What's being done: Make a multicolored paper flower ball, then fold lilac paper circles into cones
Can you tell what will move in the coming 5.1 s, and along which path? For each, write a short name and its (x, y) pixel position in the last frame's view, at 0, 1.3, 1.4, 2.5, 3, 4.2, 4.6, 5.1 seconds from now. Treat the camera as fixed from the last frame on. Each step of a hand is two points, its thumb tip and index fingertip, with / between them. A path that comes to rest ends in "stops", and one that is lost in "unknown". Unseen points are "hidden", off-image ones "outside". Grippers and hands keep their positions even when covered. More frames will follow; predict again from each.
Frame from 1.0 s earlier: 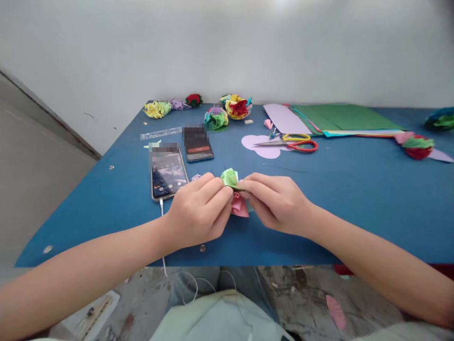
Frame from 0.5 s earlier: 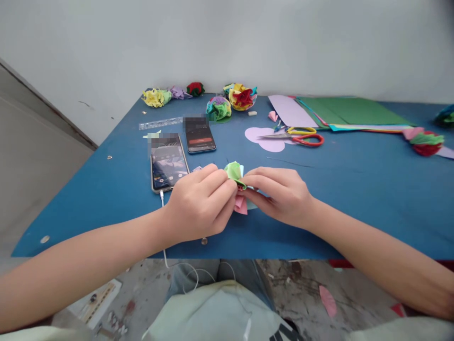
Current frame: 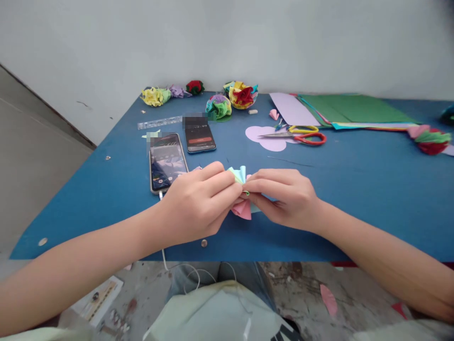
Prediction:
green, blue and pink paper flower ball: (240, 193) (246, 210) (245, 209) (246, 208) (245, 200) (245, 199) (249, 195) (254, 208)
left hand: (236, 200)/(236, 197) (238, 201)/(233, 207) (236, 201)/(231, 207) (236, 199)/(234, 200) (237, 194)/(229, 201) (237, 192)/(231, 205) (238, 198)/(238, 201) (238, 202)/(243, 208)
right hand: (249, 195)/(243, 195) (255, 203)/(242, 197) (257, 203)/(242, 200) (253, 200)/(246, 200) (252, 205)/(242, 192) (254, 192)/(247, 192) (253, 192)/(249, 193) (251, 198)/(251, 200)

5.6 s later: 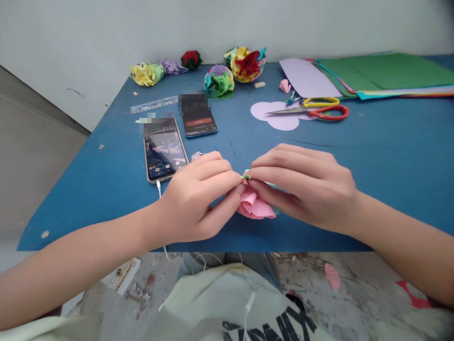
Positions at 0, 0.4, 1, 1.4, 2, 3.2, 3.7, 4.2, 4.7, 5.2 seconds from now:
green, blue and pink paper flower ball: (252, 196) (248, 198) (255, 211) (253, 207) (243, 179) (246, 173) (245, 170) (244, 175) stops
left hand: (240, 187)/(236, 200) (239, 186)/(233, 202) (236, 193)/(233, 199) (244, 194)/(233, 201) (236, 184)/(232, 185) (237, 175)/(239, 170) (234, 172)/(236, 174) (239, 171)/(231, 177) (239, 168)/(228, 181) (238, 179)/(227, 180)
right hand: (258, 189)/(249, 183) (258, 196)/(249, 191) (258, 191)/(258, 199) (258, 197)/(253, 201) (251, 188)/(246, 189) (252, 178)/(244, 174) (246, 176)/(247, 174) (249, 175)/(248, 172) (242, 181)/(246, 176) (249, 181)/(249, 182)

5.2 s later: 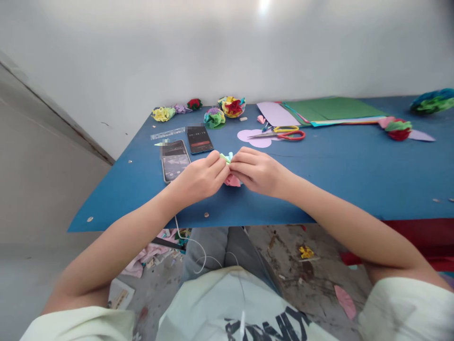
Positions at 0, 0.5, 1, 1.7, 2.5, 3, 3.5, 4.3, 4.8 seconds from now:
green, blue and pink paper flower ball: (230, 170) (231, 171) (231, 164) (221, 165) (216, 149) (220, 155) (222, 160) (223, 164) (230, 164)
left hand: (226, 173)/(220, 176) (226, 175)/(221, 179) (226, 177)/(223, 179) (223, 156)/(231, 142) (228, 170)/(205, 120) (228, 171)/(222, 137) (230, 175)/(230, 143) (231, 183)/(228, 134) (228, 169)/(228, 159)
right hand: (232, 172)/(234, 176) (230, 176)/(235, 180) (232, 175)/(232, 176) (235, 172)/(229, 166) (241, 144)/(230, 154) (234, 159)/(228, 152) (238, 164)/(231, 160) (236, 163)/(233, 159) (234, 168)/(232, 164)

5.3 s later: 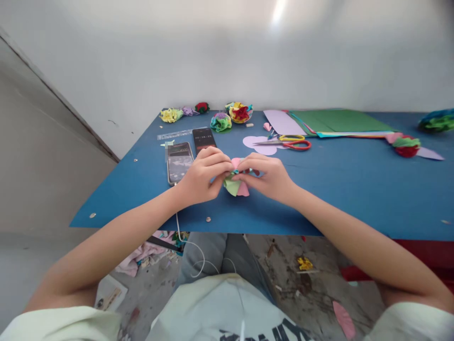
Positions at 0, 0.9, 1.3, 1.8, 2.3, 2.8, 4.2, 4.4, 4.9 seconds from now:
left hand: (228, 173)/(236, 173) (230, 173)/(231, 175) (231, 176)/(231, 179) (231, 179)/(230, 180) (231, 181)/(228, 184) (233, 184)/(227, 187) (235, 177)/(229, 183) (231, 175)/(228, 179) (232, 182)/(228, 182)
right hand: (236, 177)/(238, 174) (238, 172)/(237, 174) (239, 175)/(233, 174) (240, 178)/(232, 175) (240, 180)/(232, 181) (240, 183)/(236, 186) (239, 180)/(239, 178) (239, 180)/(236, 173) (238, 184)/(236, 183)

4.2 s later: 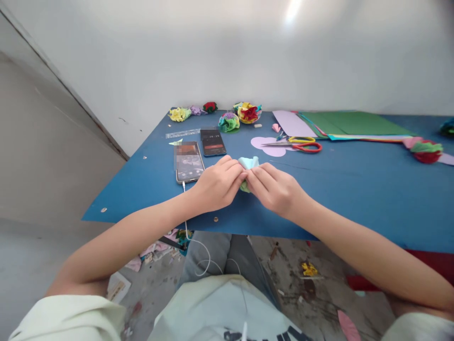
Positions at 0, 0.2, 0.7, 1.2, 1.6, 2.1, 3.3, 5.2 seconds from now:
green, blue and pink paper flower ball: (247, 173) (247, 173) (247, 179) (241, 161) (236, 172) (233, 176) (240, 173) (236, 174)
left hand: (245, 178)/(238, 184) (241, 176)/(238, 180) (241, 182)/(237, 183) (235, 178)/(234, 175) (232, 187)/(231, 182) (230, 187)/(222, 190) (230, 188)/(231, 186) unknown
right hand: (249, 181)/(249, 179) (249, 181)/(245, 174) (248, 185)/(245, 184) (244, 176)/(242, 179) (242, 188)/(237, 187) (252, 198)/(234, 198) (245, 193)/(237, 188) (240, 190)/(231, 184)

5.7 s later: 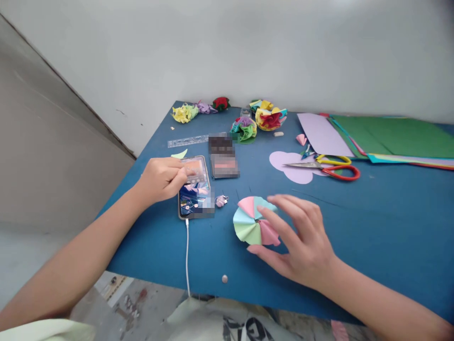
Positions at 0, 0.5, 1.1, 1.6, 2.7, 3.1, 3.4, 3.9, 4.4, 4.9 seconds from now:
green, blue and pink paper flower ball: (256, 223) (261, 199) (278, 190) (281, 218) (278, 221) (275, 228) (275, 230) (275, 224) (285, 210) (279, 218)
right hand: (254, 245)/(258, 213) (270, 205)/(261, 182) (299, 188)/(279, 174) (268, 269)/(297, 182) (297, 199)/(277, 195) (286, 207)/(280, 206) (280, 206)/(280, 211) (284, 194)/(273, 198) (301, 184)/(285, 189) (292, 191)/(280, 187)

